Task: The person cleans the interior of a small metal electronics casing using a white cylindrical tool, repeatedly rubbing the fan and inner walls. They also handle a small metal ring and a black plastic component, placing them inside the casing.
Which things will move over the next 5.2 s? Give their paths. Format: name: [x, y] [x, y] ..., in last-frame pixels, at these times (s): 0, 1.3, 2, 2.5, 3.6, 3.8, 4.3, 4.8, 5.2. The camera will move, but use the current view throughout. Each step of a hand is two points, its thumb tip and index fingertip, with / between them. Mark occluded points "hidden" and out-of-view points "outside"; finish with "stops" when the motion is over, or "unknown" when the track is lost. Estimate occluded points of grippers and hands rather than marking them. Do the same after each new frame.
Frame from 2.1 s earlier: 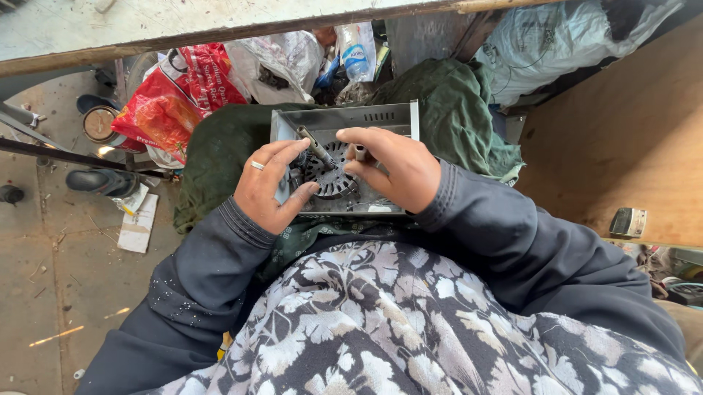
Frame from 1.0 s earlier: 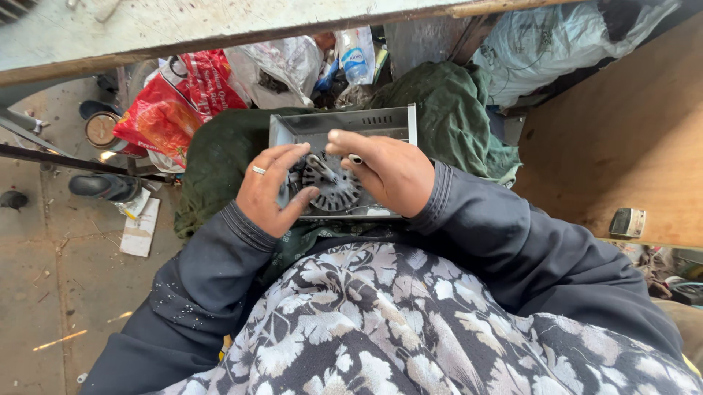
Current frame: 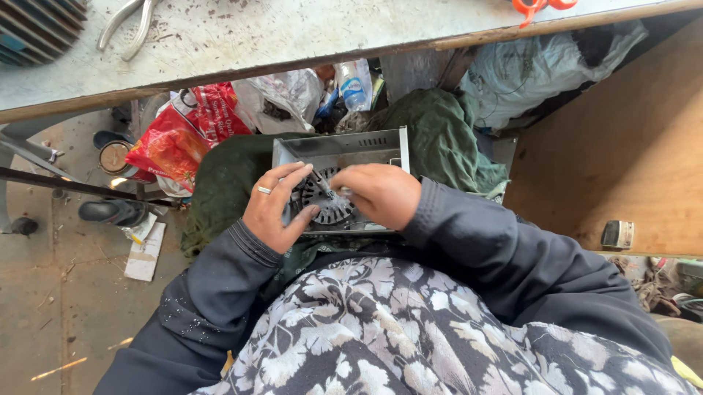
white cylindrical tube tool: [345, 192] [336, 195] [344, 200] [340, 207] [373, 166] [343, 211] [369, 178] [357, 209] [357, 215]
right hand: [355, 202]/[335, 188] [343, 210]/[327, 188] [352, 204]/[335, 191] [349, 213]/[332, 203] [362, 186]/[354, 167] [359, 216]/[348, 204] [360, 195]/[351, 163] [359, 212]/[339, 188] [361, 215]/[346, 207]

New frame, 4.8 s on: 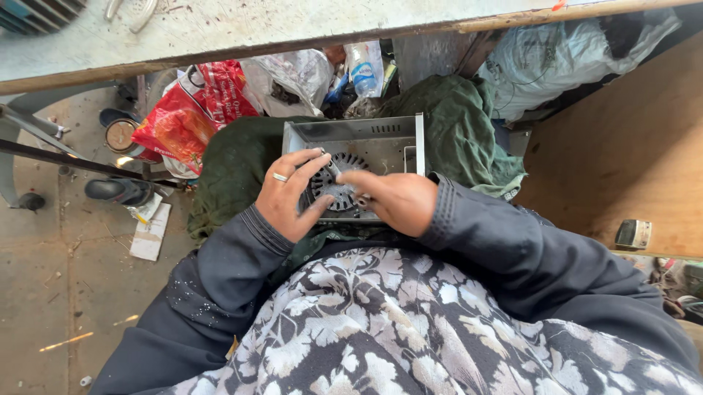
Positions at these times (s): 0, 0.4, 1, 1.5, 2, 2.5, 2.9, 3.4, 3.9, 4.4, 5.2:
white cylindrical tube tool: [364, 200] [364, 206] [360, 210] [381, 189] [350, 203] [376, 187] [355, 204] [358, 185] [374, 159] [367, 161] [359, 179]
left hand: [327, 197]/[324, 155] [326, 195]/[322, 154] [327, 196]/[324, 153] [325, 196]/[321, 155] [326, 196]/[324, 154] [325, 196]/[322, 154] [325, 196]/[321, 154] [322, 190]/[319, 151] [326, 180]/[311, 159] [329, 196]/[337, 181] [328, 193]/[329, 180]
right hand: [365, 203]/[346, 178] [368, 206]/[352, 197] [370, 207]/[357, 200] [370, 196]/[350, 180] [367, 206]/[345, 192] [356, 200]/[342, 188] [354, 214]/[346, 203] [365, 193]/[347, 177] [366, 168]/[358, 153] [363, 174]/[353, 150] [357, 184]/[349, 168]

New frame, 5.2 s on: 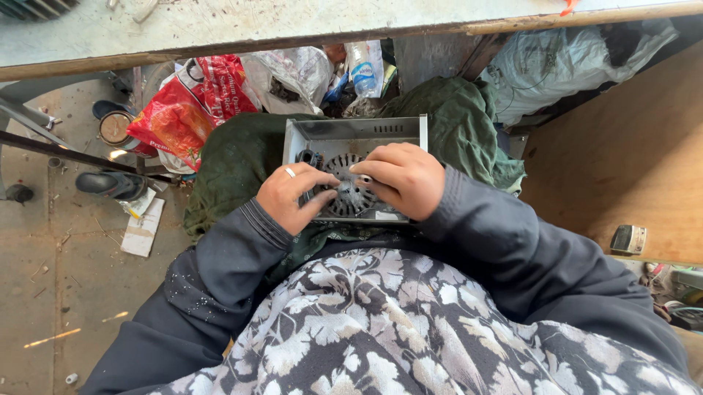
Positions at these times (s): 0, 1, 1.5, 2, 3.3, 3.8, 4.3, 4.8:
round slotted fan stator with shaft: [347, 185] [346, 185] [343, 183] [343, 180] [346, 183] [341, 185] [336, 181] [332, 183]
left hand: [331, 192]/[332, 179] [333, 202]/[344, 185] [337, 196]/[336, 180] [333, 189]/[336, 174] [321, 196]/[342, 193] [328, 192]/[340, 170] [330, 177]/[326, 162] [337, 171]/[319, 163]
right hand: [362, 184]/[353, 168] [380, 173]/[360, 158] [373, 181]/[350, 167] [383, 170]/[361, 157] [378, 176]/[360, 163] [372, 174]/[360, 160] [370, 186]/[357, 173] [361, 187]/[359, 171]

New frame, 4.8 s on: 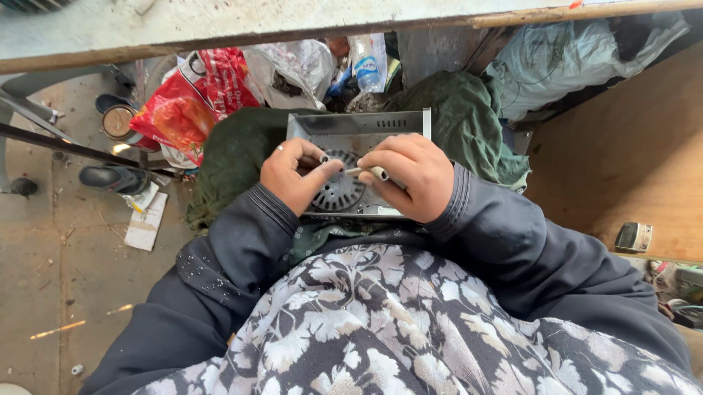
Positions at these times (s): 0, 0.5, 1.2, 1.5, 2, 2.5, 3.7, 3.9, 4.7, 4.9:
white cylindrical tube tool: [376, 172] [361, 181] [370, 174] [346, 196] [372, 189] [379, 188] [424, 153] [424, 154] [384, 177] [372, 208]
left hand: [340, 169]/[322, 161] [337, 168]/[328, 153] [330, 163]/[327, 145] stops
right hand: [364, 184]/[362, 168] [369, 184]/[356, 171] [359, 182]/[350, 168] [360, 196]/[352, 181] [380, 187]/[366, 169] [380, 189]/[365, 173] [440, 149]/[407, 133] [440, 153]/[414, 135] [396, 183]/[378, 179] [388, 206]/[370, 200]

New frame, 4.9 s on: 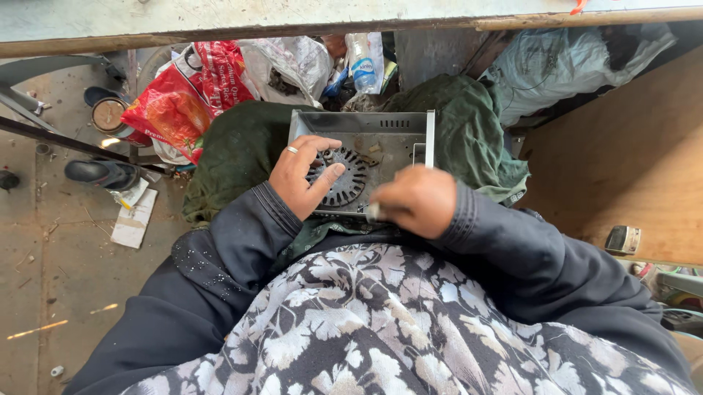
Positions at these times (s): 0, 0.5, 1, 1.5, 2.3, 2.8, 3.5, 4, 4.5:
white cylindrical tube tool: [375, 208] [456, 228] [481, 265] [413, 151] [452, 144] [450, 133] [436, 130] [414, 143] [431, 130]
round slotted fan stator with shaft: [337, 178] [341, 177] [353, 175] [359, 174] [362, 176] stops
left hand: [340, 167]/[335, 144] [341, 167]/[338, 145] [349, 167]/[345, 145] [358, 169]/[356, 145] [367, 170]/[367, 145] stops
right hand: [390, 207]/[372, 200] [426, 219]/[433, 195] [451, 242]/[463, 214] [434, 158]/[429, 145] [469, 149]/[468, 139] [473, 130]/[474, 131] [446, 115]/[457, 107] [427, 118]/[424, 118] [440, 117]/[451, 111]

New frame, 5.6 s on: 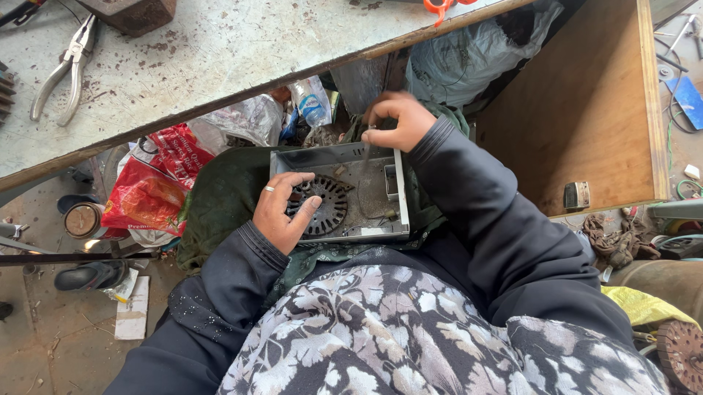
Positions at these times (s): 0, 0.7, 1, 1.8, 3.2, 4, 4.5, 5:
white cylindrical tube tool: [366, 155] [364, 157] [376, 144] [366, 163] [368, 149] [342, 172] [350, 152] [344, 164]
right hand: [365, 143]/[374, 132] [372, 140]/[382, 127] [382, 138]/[391, 126] [366, 149]/[371, 140] [381, 137]/[389, 125] [351, 157]/[354, 146] [356, 149]/[364, 137] [351, 152]/[358, 140]

